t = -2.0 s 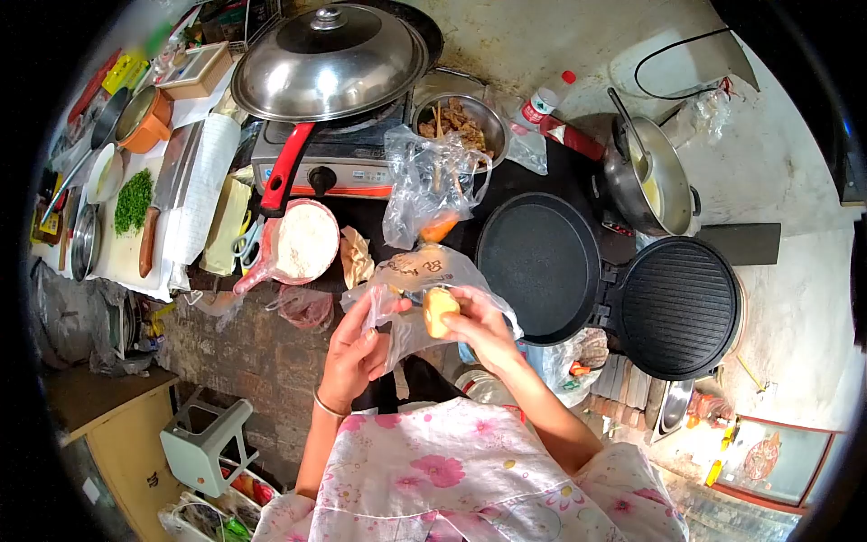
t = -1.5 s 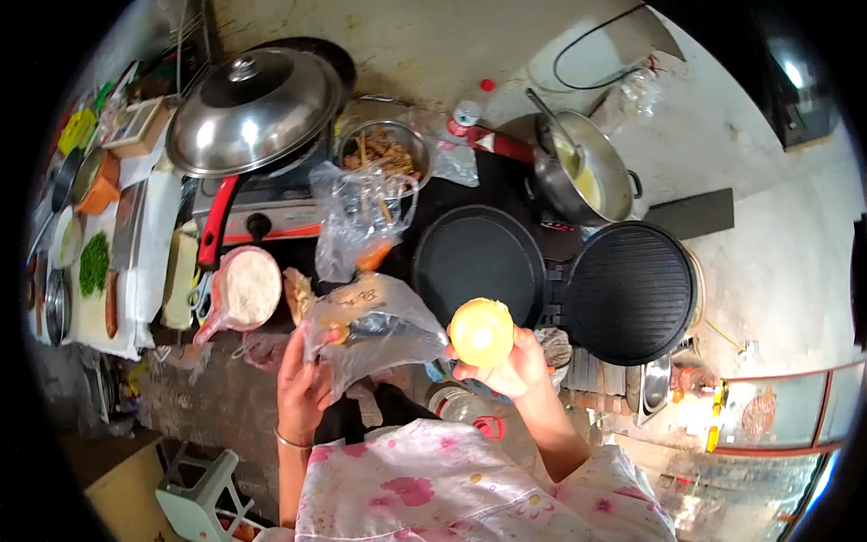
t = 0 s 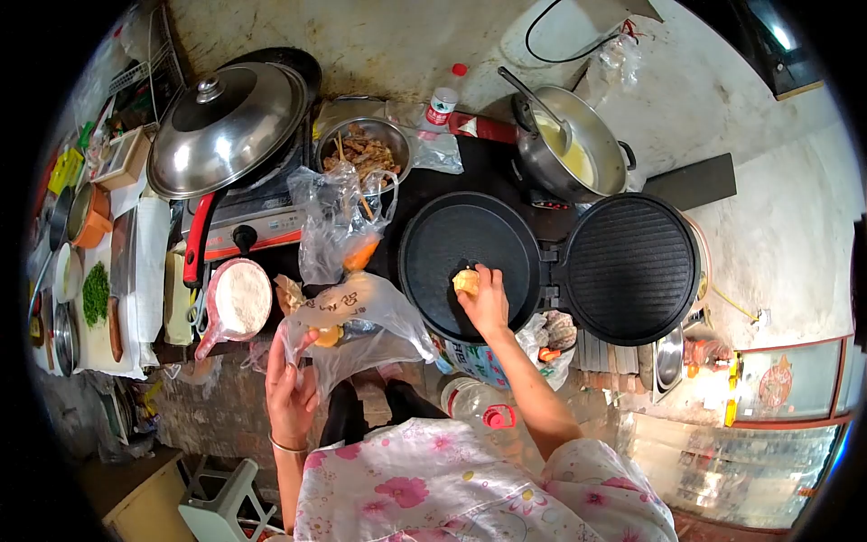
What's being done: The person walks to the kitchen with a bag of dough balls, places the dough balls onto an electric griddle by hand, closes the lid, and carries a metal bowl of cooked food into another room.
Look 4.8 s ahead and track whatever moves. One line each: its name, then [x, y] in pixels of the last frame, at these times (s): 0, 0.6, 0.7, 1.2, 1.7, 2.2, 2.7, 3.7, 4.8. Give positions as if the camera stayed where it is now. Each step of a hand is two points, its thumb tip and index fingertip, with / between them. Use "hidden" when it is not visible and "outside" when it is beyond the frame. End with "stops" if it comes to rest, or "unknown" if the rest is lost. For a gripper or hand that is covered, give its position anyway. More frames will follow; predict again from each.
clear plastic bag with printed characters: [355, 325] [355, 326] [354, 326] [354, 327] [352, 326] [350, 324] [348, 326] [346, 330] [312, 327]
round yellow dough ball: [327, 335] [326, 336] [326, 336] [326, 336] [324, 334] [323, 332] [322, 334] [320, 337] [289, 332]
right hand: [463, 294]/[480, 268] [461, 304]/[484, 268] [465, 307]/[489, 270] [461, 303]/[484, 268] [489, 281]/[484, 278] [485, 281]/[479, 284] [472, 289]/[483, 282] [505, 291]/[507, 285] [339, 341]/[335, 300]

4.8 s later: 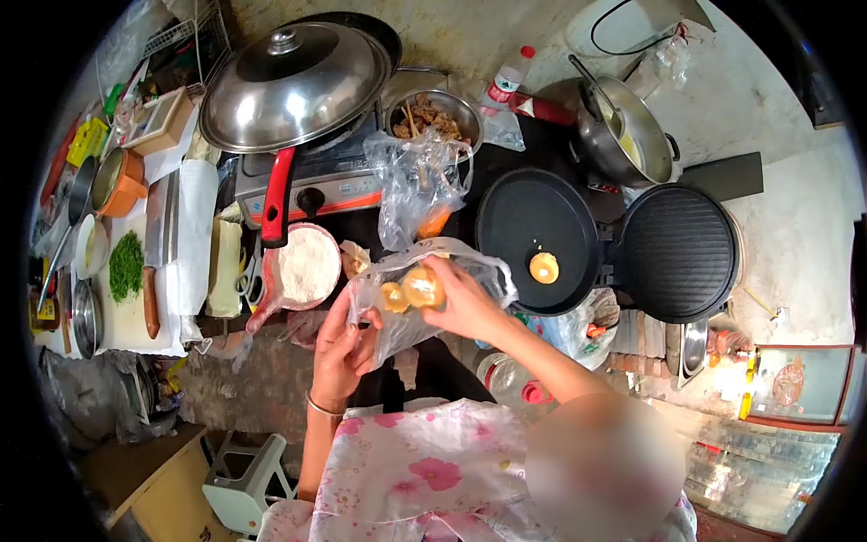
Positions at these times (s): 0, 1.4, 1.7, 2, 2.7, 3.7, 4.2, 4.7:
clear plastic bag with printed characters: [420, 291] [453, 277] [452, 277] [448, 278] [440, 281] [430, 281] [427, 280] [421, 281]
round yellow dough ball: [421, 286] [567, 246] [565, 248] [550, 235] hidden [521, 238] stops
round yellow dough ball: hidden [468, 246] [468, 244] [463, 244] [453, 246] [434, 257] [439, 271] [447, 288]
round yellow dough ball: [393, 297] hidden hidden hidden [412, 280] [403, 281] [400, 286] [397, 286]
left hand: [352, 326]/[357, 282] [387, 292]/[379, 253] [389, 294]/[379, 254] unknown
right hand: [428, 308]/[427, 266] [577, 273]/[595, 215] [574, 276]/[596, 213] [562, 256]/[569, 201] [534, 247]/[512, 210] [457, 276]/[451, 262] [435, 262]/[428, 257] [457, 290]/[446, 269]

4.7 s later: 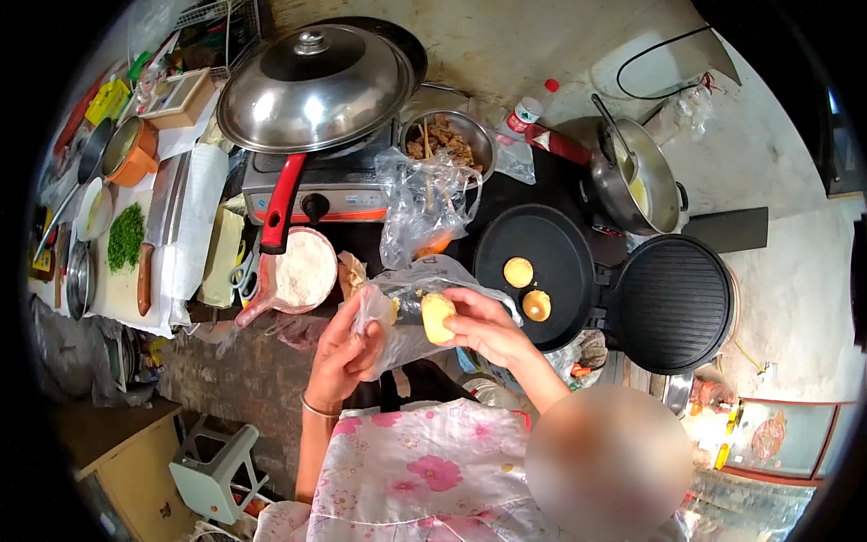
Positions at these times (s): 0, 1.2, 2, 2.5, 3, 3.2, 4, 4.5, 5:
clear plastic bag with printed characters: [413, 309] [424, 310] [434, 312] [442, 308] [445, 311] [445, 312] [442, 313] stops
round yellow dough ball: [438, 317] [491, 340] [430, 305] [439, 333] [556, 266] stops
round yellow dough ball: [389, 310] [394, 310] [401, 309] [412, 308] [419, 309] [418, 308] stops
right hand: [447, 321]/[440, 298] [523, 334]/[465, 319] [434, 313]/[441, 291] [438, 349]/[438, 316] [552, 267]/[565, 267] [543, 270]/[558, 267] [538, 297]/[547, 301] [552, 293]/[547, 303] [523, 319]/[544, 309]

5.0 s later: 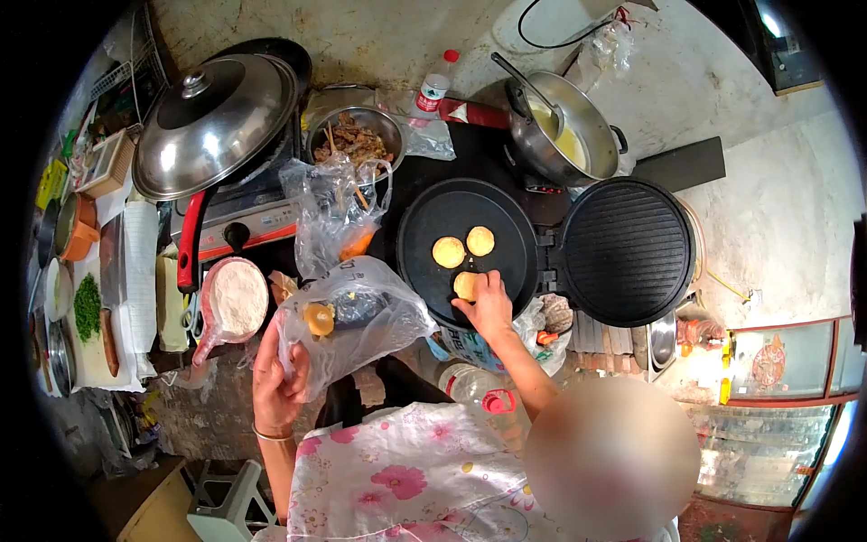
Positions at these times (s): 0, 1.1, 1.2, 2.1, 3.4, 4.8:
round yellow dough ball: [448, 252] [470, 254] [477, 252] [440, 253] [450, 254] [450, 254]
round yellow dough ball: [318, 318] [309, 318] [308, 319] [310, 316] [466, 292] [513, 269]
left hand: [276, 365]/[281, 313] [277, 363]/[283, 311] [277, 361]/[285, 309] [257, 362]/[270, 311] [277, 338]/[301, 294] [257, 349]/[288, 295]
right hand: [461, 299]/[481, 284] [491, 247]/[466, 224] [502, 247]/[468, 223] [439, 265]/[450, 225] [472, 317]/[465, 270] [709, 273]/[705, 275]

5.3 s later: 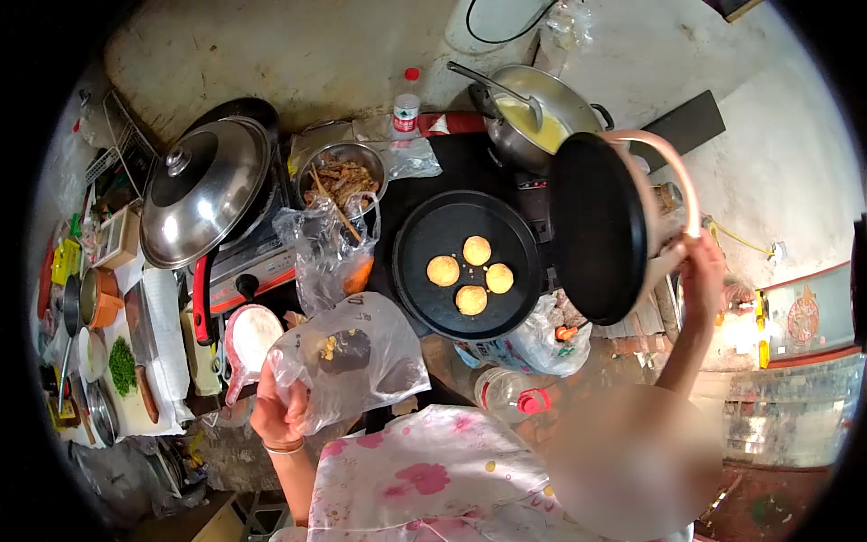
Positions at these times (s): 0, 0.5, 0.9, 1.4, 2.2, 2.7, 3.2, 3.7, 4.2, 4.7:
clear plastic bag with printed characters: [348, 358] [322, 376] [313, 380] [317, 395] [311, 497] outside outside outside [185, 540] [127, 481]
pink electric griddle lid with black ridged inside: [610, 228] [471, 262] stops
left hand: [252, 405]/[277, 346] [232, 419]/[250, 362] [227, 417]/[251, 364] [240, 430]/[263, 382] [269, 518]/[283, 510] [271, 521]/[272, 498] [251, 541]/[243, 528] [196, 536]/[200, 527] [179, 516]/[184, 512] [127, 481]/[129, 478]
right hand: [690, 237]/[684, 231] [393, 307]/[401, 298] [393, 309]/[403, 301] [357, 412]/[384, 335] [322, 454]/[308, 448] outside outside outside [147, 507]/[155, 497] [115, 485]/[103, 468]

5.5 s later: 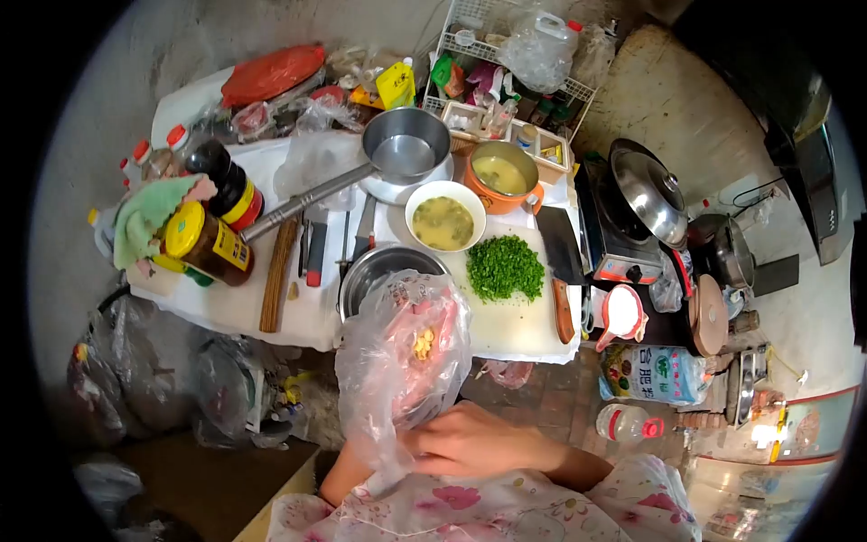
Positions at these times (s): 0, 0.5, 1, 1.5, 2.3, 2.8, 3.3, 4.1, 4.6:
clear plastic bag with printed characters: [404, 359] [433, 168] [487, 164] [470, 146] [492, 322] [611, 417] [710, 417] [743, 263] [738, 264]
left hand: [411, 379]/[418, 378] [467, 144]/[462, 144] [517, 157]/[518, 154] [507, 136]/[508, 124] [535, 308]/[540, 293] [641, 403]/[642, 397] [715, 403]/[714, 401] [699, 304]/[694, 300] [713, 304]/[708, 307]
right hand: [424, 467]/[399, 439] [552, 262]/[527, 235] [561, 229]/[535, 220] [572, 230]/[551, 210] [614, 379]/[605, 367] [687, 411]/[688, 402] [721, 420]/[719, 413] [749, 277]/[743, 273] [720, 313]/[719, 308]

